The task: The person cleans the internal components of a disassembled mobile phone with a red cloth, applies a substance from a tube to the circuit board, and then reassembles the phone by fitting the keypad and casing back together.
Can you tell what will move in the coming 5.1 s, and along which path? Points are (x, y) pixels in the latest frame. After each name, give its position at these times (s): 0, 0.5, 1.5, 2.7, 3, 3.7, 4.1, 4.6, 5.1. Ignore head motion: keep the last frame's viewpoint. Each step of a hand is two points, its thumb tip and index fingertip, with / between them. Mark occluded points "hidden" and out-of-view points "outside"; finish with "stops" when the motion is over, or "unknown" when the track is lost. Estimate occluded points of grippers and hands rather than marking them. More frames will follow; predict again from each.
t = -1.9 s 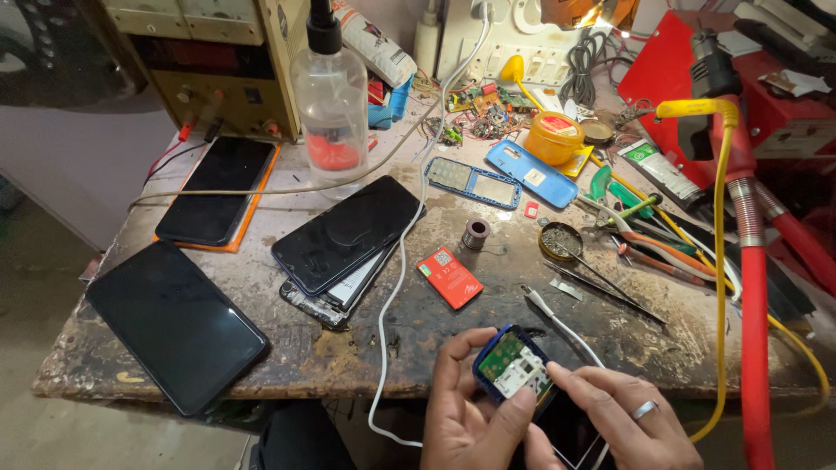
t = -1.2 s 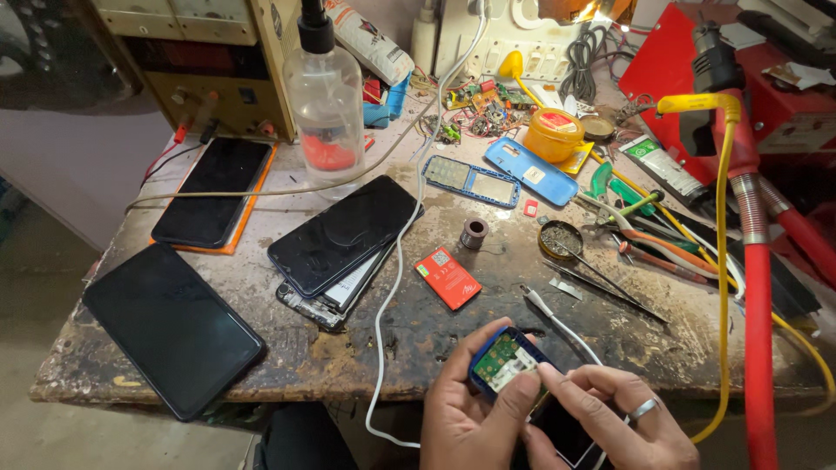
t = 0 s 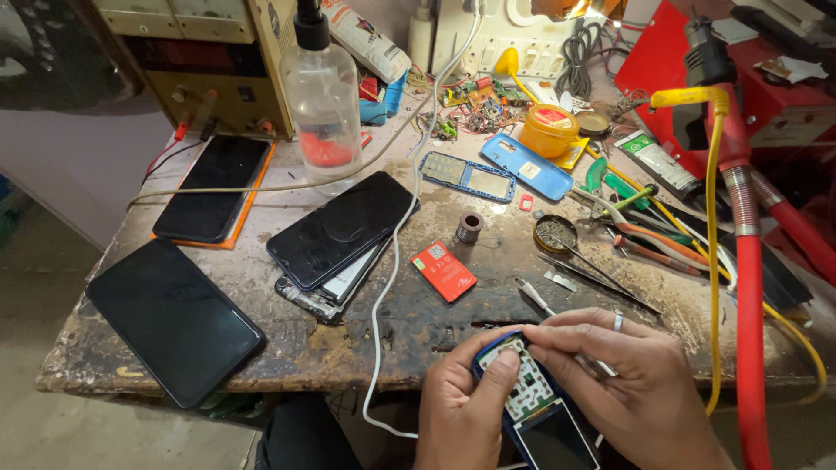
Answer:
opened blue keypad phone: (532, 407) (533, 410) (539, 410) (536, 410) (539, 411) (528, 418) (520, 416) (511, 410) (515, 331)
left hand: (513, 356)/(528, 337) (517, 358)/(530, 342) (520, 357)/(535, 341) (528, 375)/(538, 346) (531, 384)/(540, 349) (522, 367)/(531, 354) (515, 364)/(504, 335) (502, 343)/(507, 341) (497, 365)/(495, 327)
right hand: (545, 358)/(537, 333) (551, 358)/(549, 340) (555, 369)/(551, 340) (557, 359)/(563, 331) (565, 373)/(557, 351) (548, 364)/(549, 353) (543, 366)/(523, 348) (533, 365)/(518, 336) (574, 287)/(562, 285)

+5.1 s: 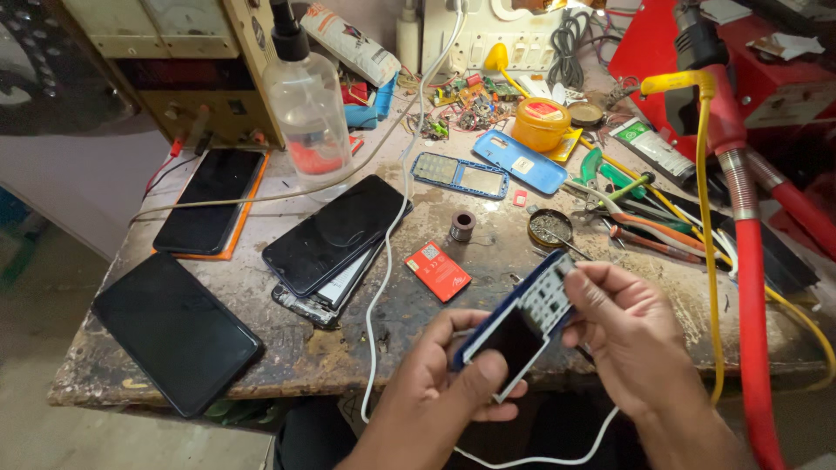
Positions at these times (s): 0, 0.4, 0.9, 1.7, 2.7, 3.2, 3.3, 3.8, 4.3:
opened blue keypad phone: (517, 328) (499, 307) (483, 276) (495, 258) (503, 277) (504, 286) (510, 292) (493, 308) (497, 306)
left hand: (498, 362)/(497, 324) (436, 300)/(440, 266) (488, 295)/(495, 284) (489, 276)/(488, 272) (496, 302)/(496, 287) (493, 310)/(493, 289) (497, 317)/(496, 299) (472, 278)/(482, 260) (477, 276)/(485, 246)
right hand: (576, 280)/(564, 279) (548, 324)/(529, 293) (518, 317)/(510, 301) (506, 307)/(500, 286) (565, 304)/(560, 296) (523, 276)/(515, 246) (516, 278)/(511, 253) (503, 293)/(486, 267) (510, 270)/(502, 250)

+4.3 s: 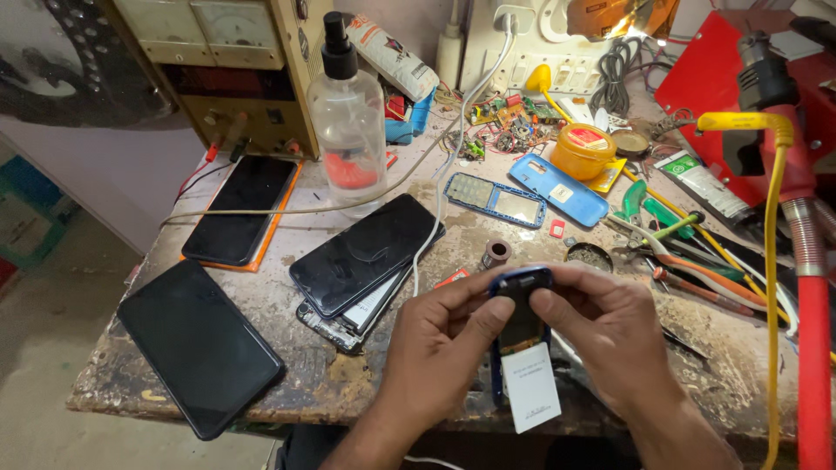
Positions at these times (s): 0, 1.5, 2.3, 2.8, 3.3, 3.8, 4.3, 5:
left hand: (505, 307)/(515, 274) (492, 295)/(497, 260) (507, 300)/(515, 271) (508, 303)/(508, 266) (506, 298)/(502, 265) (512, 303)/(505, 273) (506, 286)/(502, 285) (505, 282)/(501, 283)
right hand: (537, 300)/(530, 277) (571, 308)/(579, 271) (536, 281)/(539, 267) (532, 290)/(526, 256) (537, 277)/(540, 263) (534, 280)/(536, 268) (527, 285)/(529, 277) (520, 286)/(520, 272)

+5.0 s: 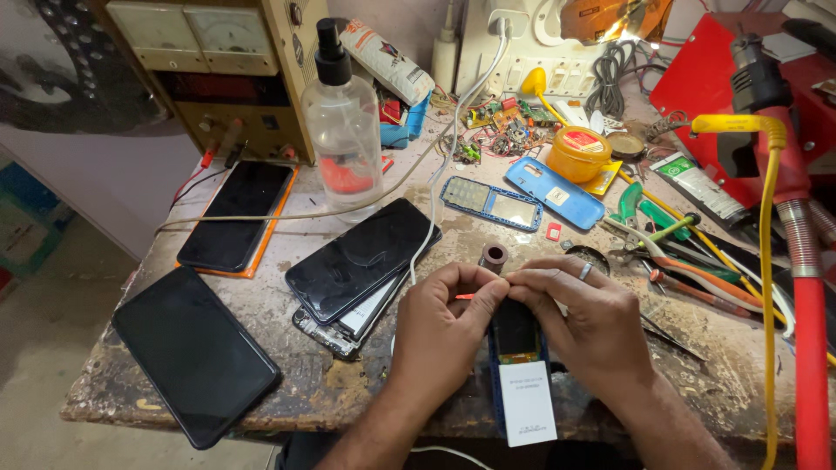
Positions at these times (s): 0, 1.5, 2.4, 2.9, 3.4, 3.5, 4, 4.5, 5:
opened blue keypad phone: (520, 355) (520, 330) (515, 324) (513, 325) (506, 334) stops
left hand: (502, 285)/(498, 286) (503, 295)/(489, 256) (505, 306)/(510, 289) (504, 303)/(502, 286) (501, 302)/(496, 307) (502, 298)/(496, 304) (488, 289)/(490, 264) (507, 302)/(498, 280) (510, 295)/(501, 278)
right hand: (517, 289)/(517, 275) (535, 283)/(523, 263) (533, 278)/(512, 273) (528, 272)/(509, 272) (521, 271)/(500, 272) (520, 272)/(501, 273) (527, 271)/(495, 262) (518, 276)/(493, 265) (514, 273)/(498, 264)

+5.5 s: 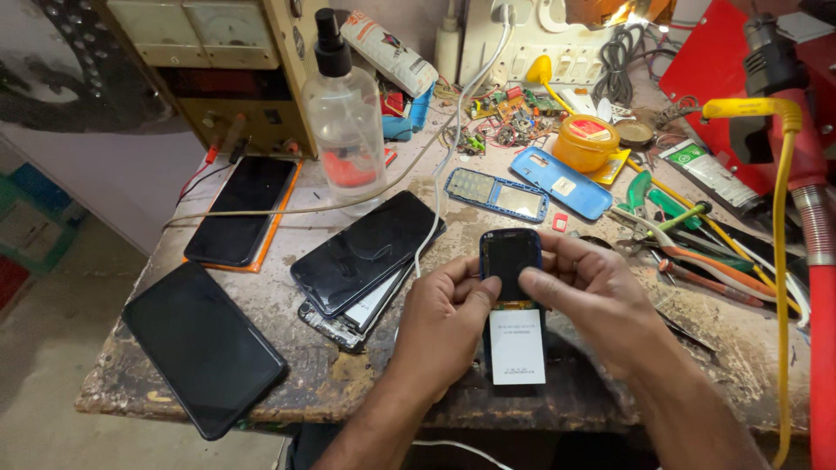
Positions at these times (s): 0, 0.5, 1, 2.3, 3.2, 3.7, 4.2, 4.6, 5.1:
opened blue keypad phone: (513, 303) (521, 311) (507, 302) (513, 282) (540, 274) (544, 278) (518, 246) (501, 255) (493, 251)
left hand: (500, 282)/(511, 269) (506, 290)/(509, 275) (493, 277)/(505, 257) (514, 293)/(498, 240) (531, 323)/(531, 283) (531, 334)/(525, 305) (515, 303)/(509, 273) (510, 288)/(508, 283) (505, 282)/(497, 274)
right hand: (524, 282)/(510, 249) (514, 272)/(510, 252) (534, 285)/(545, 215) (526, 301)/(509, 288) (538, 295)/(526, 275) (536, 308)/(529, 275) (541, 295)/(525, 284) (532, 294)/(513, 289) (510, 302)/(500, 278)

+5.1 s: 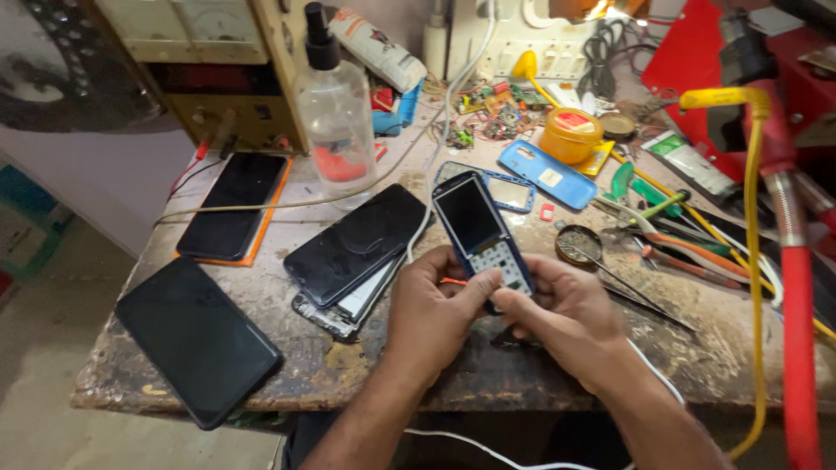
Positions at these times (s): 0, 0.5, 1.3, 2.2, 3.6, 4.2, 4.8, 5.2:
opened blue keypad phone: (483, 243) (479, 265) (500, 298) (502, 312) stops
red cloth: hidden hidden hidden (594, 310) (531, 294) (504, 266) (510, 266) (533, 262)
left hand: (496, 273)/(488, 266) (480, 278)/(488, 248) (497, 317)/(488, 264) (509, 352)/(488, 284) (508, 358)/(486, 281) (512, 356)/(489, 289) stops
right hand: (501, 293)/(491, 271) outside outside (595, 331)/(591, 310) (553, 341)/(525, 323) (538, 308)/(502, 279) (532, 322)/(500, 286) (534, 326)/(513, 272)

